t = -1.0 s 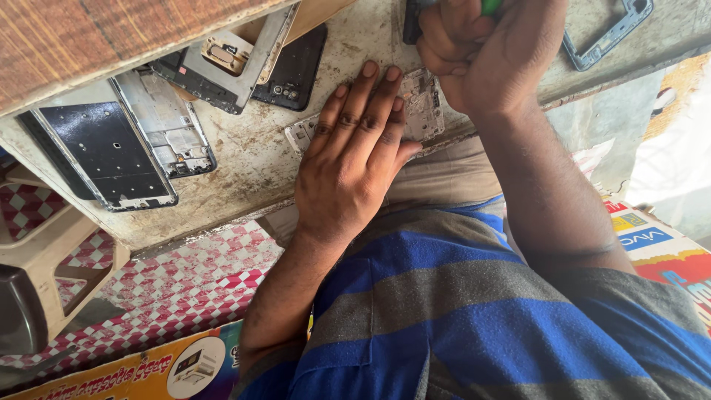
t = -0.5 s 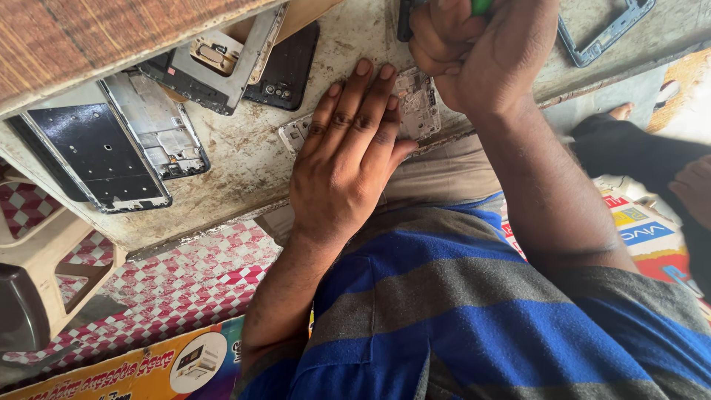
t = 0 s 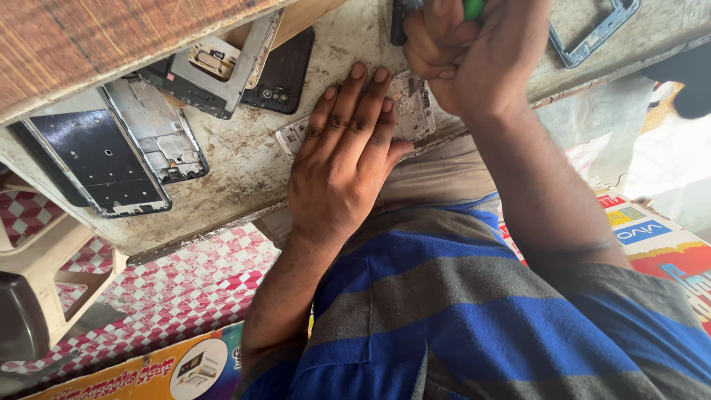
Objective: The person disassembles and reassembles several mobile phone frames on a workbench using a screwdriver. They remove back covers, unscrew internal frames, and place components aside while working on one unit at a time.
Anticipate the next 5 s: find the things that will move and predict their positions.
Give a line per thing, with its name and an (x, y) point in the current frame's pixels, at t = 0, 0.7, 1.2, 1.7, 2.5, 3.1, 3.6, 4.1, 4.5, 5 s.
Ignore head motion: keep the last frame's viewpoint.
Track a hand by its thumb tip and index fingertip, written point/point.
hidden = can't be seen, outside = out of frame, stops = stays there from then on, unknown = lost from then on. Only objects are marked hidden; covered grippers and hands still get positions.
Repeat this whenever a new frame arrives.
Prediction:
silver phone mid-frame: (355, 122) (353, 124) (354, 143) (337, 181) (274, 191) (331, 137) (284, 77) (296, 73) (337, 94) (386, 94)
green and black screwdriver: (472, 13) (578, 64) (566, 58) (565, 42) (584, 87) (598, 118) (517, 33) (472, 32) (436, 52) (516, 75)
blue plastic phone frame: (587, 22) (587, 22) (587, 22) (587, 22) (587, 22) (587, 22) outside outside outside outside
left hand: (410, 150)/(389, 111) (412, 152)/(382, 94) (373, 164)/(359, 107) (344, 195)/(350, 166) (249, 211)/(226, 181) (323, 100)/(326, 73) (298, 111)/(269, 38) (309, 104)/(284, 39) (358, 115)/(337, 59) (389, 132)/(381, 64)
right hand: outside/(472, 39) (663, 39)/(587, 50) (678, 26)/(568, 52) (670, 27)/(560, 49) (646, 75)/(591, 69) (602, 135)/(586, 122) (463, 87)/(484, 30) (435, 83)/(444, 40) (419, 97)/(423, 74) (511, 108)/(488, 37)

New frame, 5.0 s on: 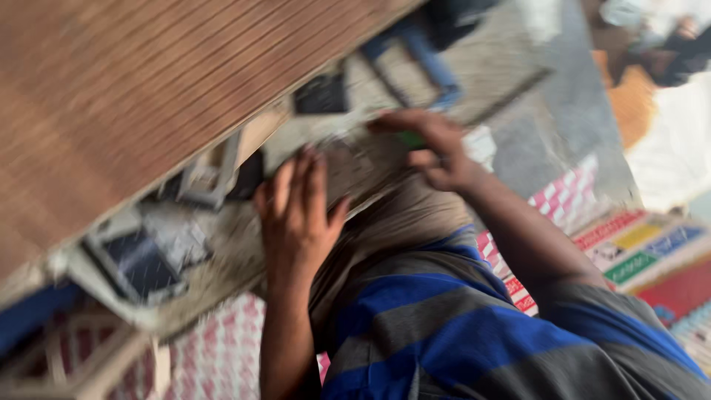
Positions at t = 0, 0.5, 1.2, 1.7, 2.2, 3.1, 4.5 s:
silver phone mid-frame: (331, 172) (325, 172) (332, 177) (332, 178) (330, 180) (330, 178) (321, 185)
green and black screwdriver: (408, 138) (428, 140) (406, 175) (409, 174) (406, 180) (415, 173) (454, 125)
left hand: (345, 198)/(317, 154) (359, 199)/(323, 153) (359, 206)/(333, 167) (359, 206)/(336, 172) (357, 205)/(335, 173) (356, 204)/(335, 172) (345, 195)/(332, 180)
right hand: (408, 159)/(385, 120) (420, 136)/(418, 131) (383, 173)/(382, 163) (384, 173)/(384, 166) (381, 176)/(385, 171) (386, 176)/(388, 171) (446, 139)/(445, 111)

